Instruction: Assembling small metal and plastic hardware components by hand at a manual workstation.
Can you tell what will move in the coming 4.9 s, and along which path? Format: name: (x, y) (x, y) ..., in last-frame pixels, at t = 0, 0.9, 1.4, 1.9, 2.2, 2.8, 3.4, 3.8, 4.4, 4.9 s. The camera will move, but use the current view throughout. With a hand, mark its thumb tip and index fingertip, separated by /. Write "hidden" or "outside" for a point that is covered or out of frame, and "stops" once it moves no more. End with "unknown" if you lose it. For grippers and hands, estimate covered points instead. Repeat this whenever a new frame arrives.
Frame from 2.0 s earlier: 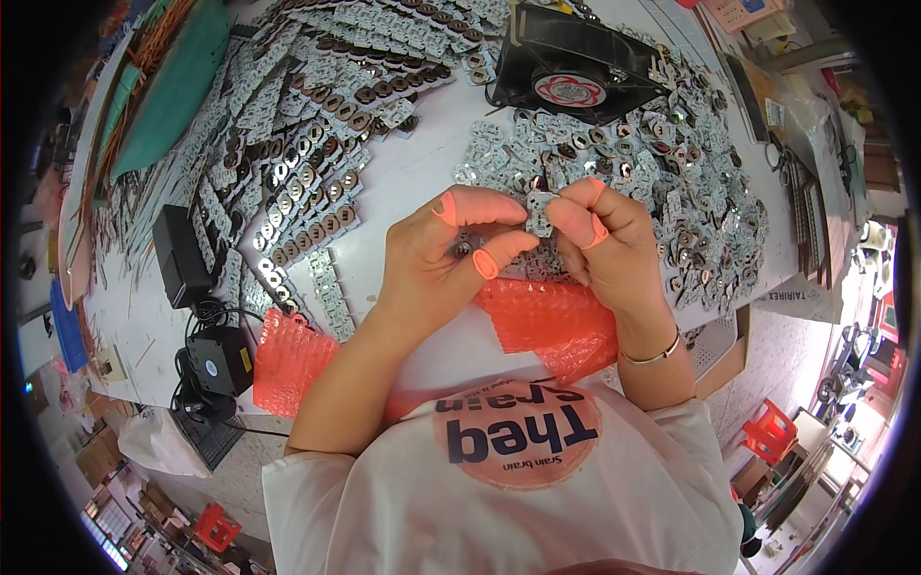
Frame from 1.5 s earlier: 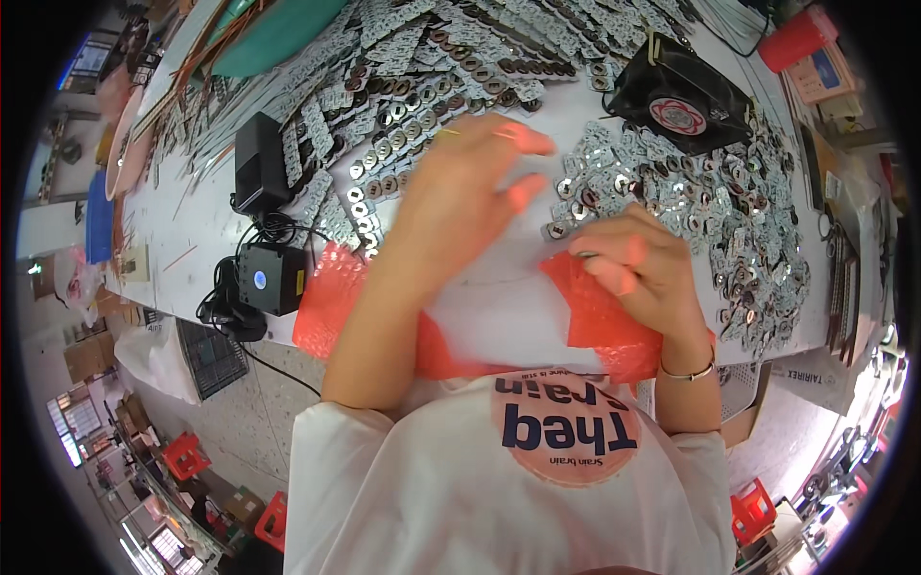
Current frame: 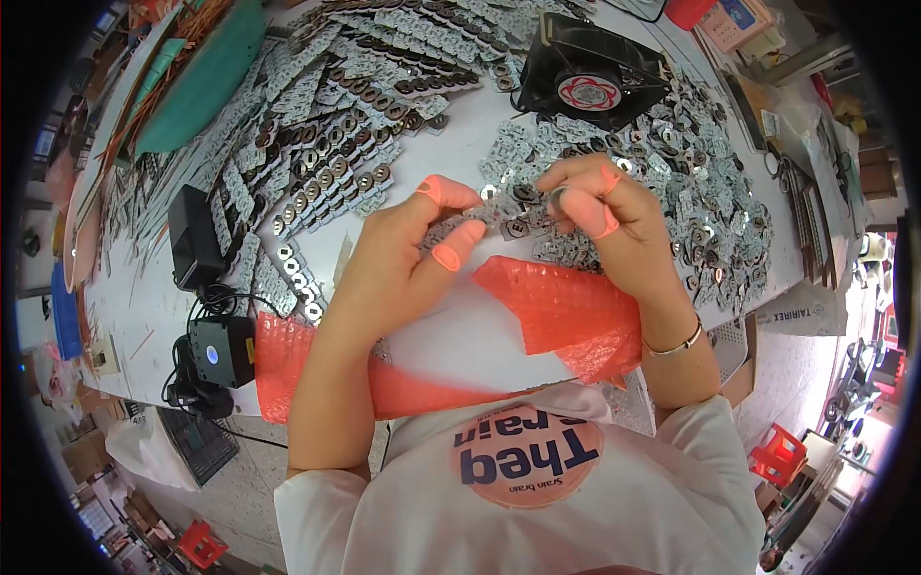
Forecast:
small round metal snap disc: (557, 201) (555, 229) (545, 217) (547, 202) (550, 208) hidden hidden hidden hidden (507, 194)
long strip of metal snap plates: (482, 216) (506, 250) (513, 228) (526, 221) (511, 217) (524, 337) (523, 305) (498, 293) (467, 244) (461, 208)
bunch of loose metal snap plates: (535, 172) (535, 172) (535, 172) (535, 172) (535, 172) (535, 172) (535, 172) (583, 176) (539, 161) (539, 161)
left hand: (476, 229)/(469, 205) (524, 261)/(527, 257) (496, 244)/(501, 225) (509, 237)/(510, 219) (528, 248)/(510, 202) (513, 352)/(537, 336) (538, 317)/(536, 295) (504, 306)/(519, 294) (480, 258)/(490, 241) (460, 203)/(456, 180)
right hand: (570, 198)/(562, 211) (556, 226)/(551, 244) (542, 231)/(552, 227) (549, 210)/(553, 217) (562, 217)/(578, 228) (649, 182)/(660, 195) (625, 200)/(627, 195) (541, 235)/(546, 225) (546, 186)/(559, 180) (522, 203)/(524, 210)

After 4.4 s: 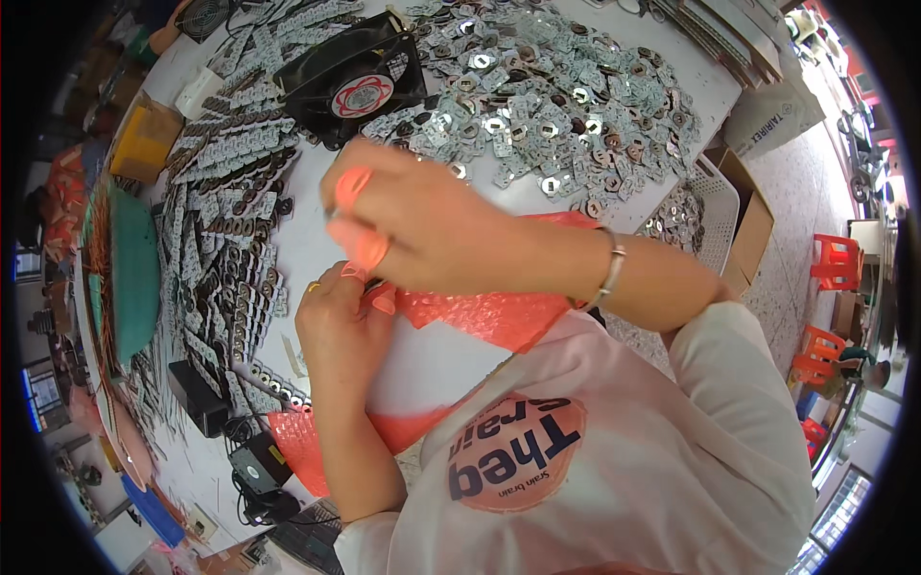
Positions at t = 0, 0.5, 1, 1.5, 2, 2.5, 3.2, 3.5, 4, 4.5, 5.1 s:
small round metal snap disc: hidden (350, 237) (373, 251) (387, 252) (387, 222) (384, 212) (389, 231) (394, 238) (383, 213) (382, 203) (384, 221)
long strip of metal snap plates: (371, 285) (333, 264) (354, 281) (368, 282) (369, 257) (375, 243) (362, 264) (367, 283) (363, 249) (375, 249) (355, 251)
red bubble wrap sheet: (497, 312) (465, 304) (464, 304) (452, 314) (454, 318) (454, 320) (467, 320) (449, 330) stops
left hand: (383, 292)/(379, 274) (321, 271)/(315, 251) (357, 284)/(358, 275) (373, 291)/(370, 285) (372, 271)/(358, 256) (373, 259)/(357, 243) (376, 263)/(360, 243) (374, 280)/(357, 254) (367, 259)/(343, 240) (372, 258)/(359, 242) (367, 257)/(350, 239)
right hand: (351, 221)/(364, 204) (364, 237)/(375, 237) (383, 257)/(405, 245) (394, 269)/(405, 260) (384, 232)/(407, 235) (383, 222)/(406, 229) (398, 231)/(404, 226) (390, 239)/(402, 250) (382, 223)/(402, 229) (385, 208)/(399, 212) (389, 237)/(404, 236)

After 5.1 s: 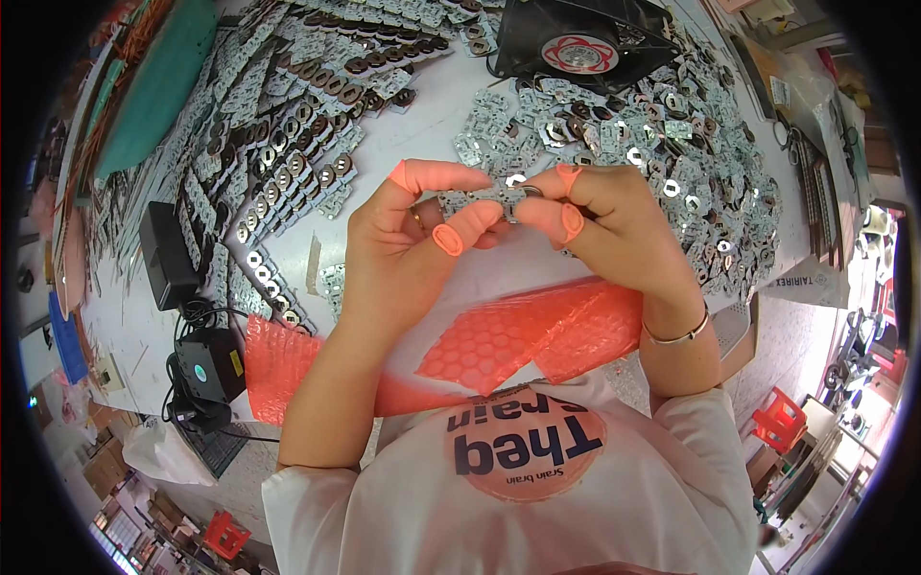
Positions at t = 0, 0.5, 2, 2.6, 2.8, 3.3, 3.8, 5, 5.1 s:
small round metal snap disc: (528, 190) (542, 180) (498, 211) (520, 184) (500, 235) (542, 184) (533, 176) (532, 197) (533, 195)
long strip of metal snap plates: (478, 200) (492, 214) (473, 222) (483, 207) (481, 194) (513, 204) (508, 198) (514, 213) (517, 215)
left hand: (491, 215)/(479, 183) (494, 221)/(494, 193) (474, 229)/(462, 197) (469, 227)/(456, 191) (475, 219)/(466, 187) (485, 223)/(489, 193) (487, 221)/(492, 200) (498, 226)/(502, 188) (499, 227)/(503, 187)
right hand: (530, 210)/(535, 215) (538, 193)/(549, 210) (510, 230)/(513, 225) (516, 213)/(527, 217) (502, 241)/(516, 243) (537, 201)/(539, 218) (539, 188)/(544, 203) (536, 214)/(533, 216) (535, 212)/(534, 218)

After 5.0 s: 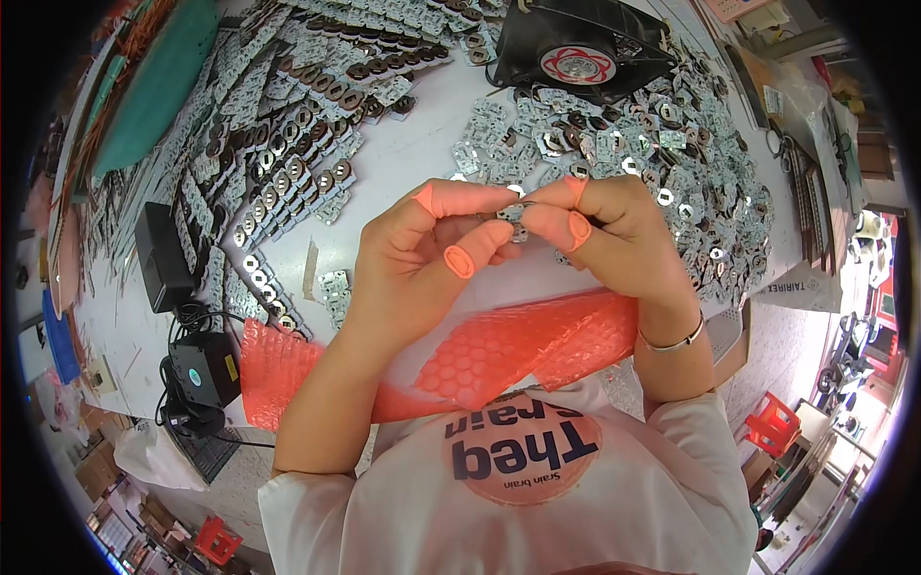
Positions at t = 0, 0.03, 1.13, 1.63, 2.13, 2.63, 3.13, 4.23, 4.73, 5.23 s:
small round metal snap disc: (528, 204) (529, 202) hidden (501, 221) (539, 197) (536, 166) (532, 187) (531, 195) (526, 193) (520, 194)
long strip of metal snap plates: (335, 295) (335, 295) hidden (400, 266) (447, 218) (497, 205) (468, 228) (487, 232) (491, 216) (503, 214)
left hand: (495, 232)/(499, 195) (496, 233)/(500, 194) (453, 217)/(441, 196) (409, 285)/(396, 227) (420, 186)/(372, 164) (481, 225)/(463, 193) (477, 233)/(473, 211) (483, 243)/(484, 224) (475, 231)/(478, 208) (495, 232)/(489, 199)
right hand: (532, 221)/(529, 223) (531, 219)/(530, 225) (551, 198)/(534, 196) (513, 233)/(515, 223) (557, 190)/(538, 215) (559, 168)/(534, 169) (542, 198)/(544, 202) (527, 212)/(540, 220) (527, 213)/(530, 222) (536, 207)/(541, 207)

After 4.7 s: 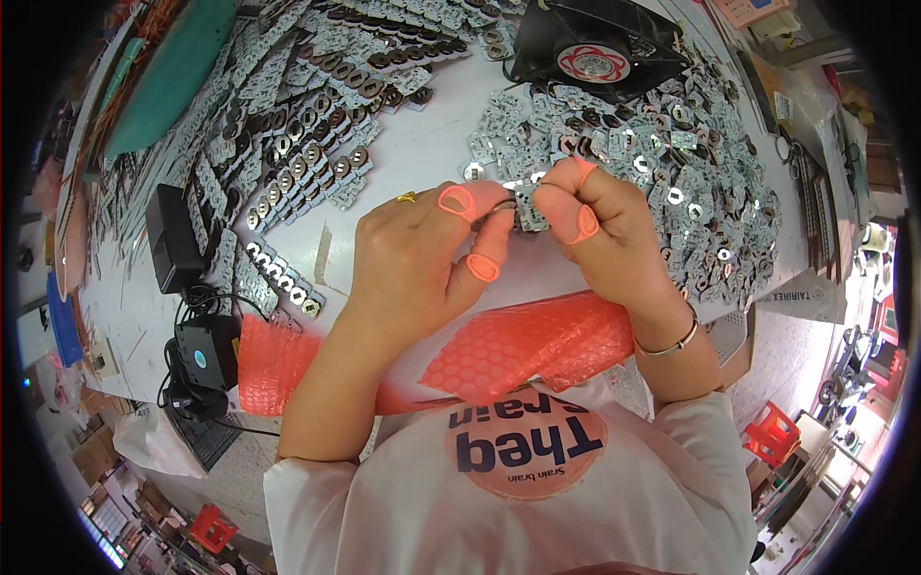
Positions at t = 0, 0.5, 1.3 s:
small round metal snap disc: (541, 185) (534, 187) (558, 208)
long strip of metal snap plates: (507, 206) (517, 205) (488, 238)
left hand: (490, 221)/(494, 198) (510, 223)/(505, 190) (511, 256)/(510, 241)
right hand: (541, 205)/(544, 214) (550, 201)/(554, 201) (561, 211)/(559, 234)

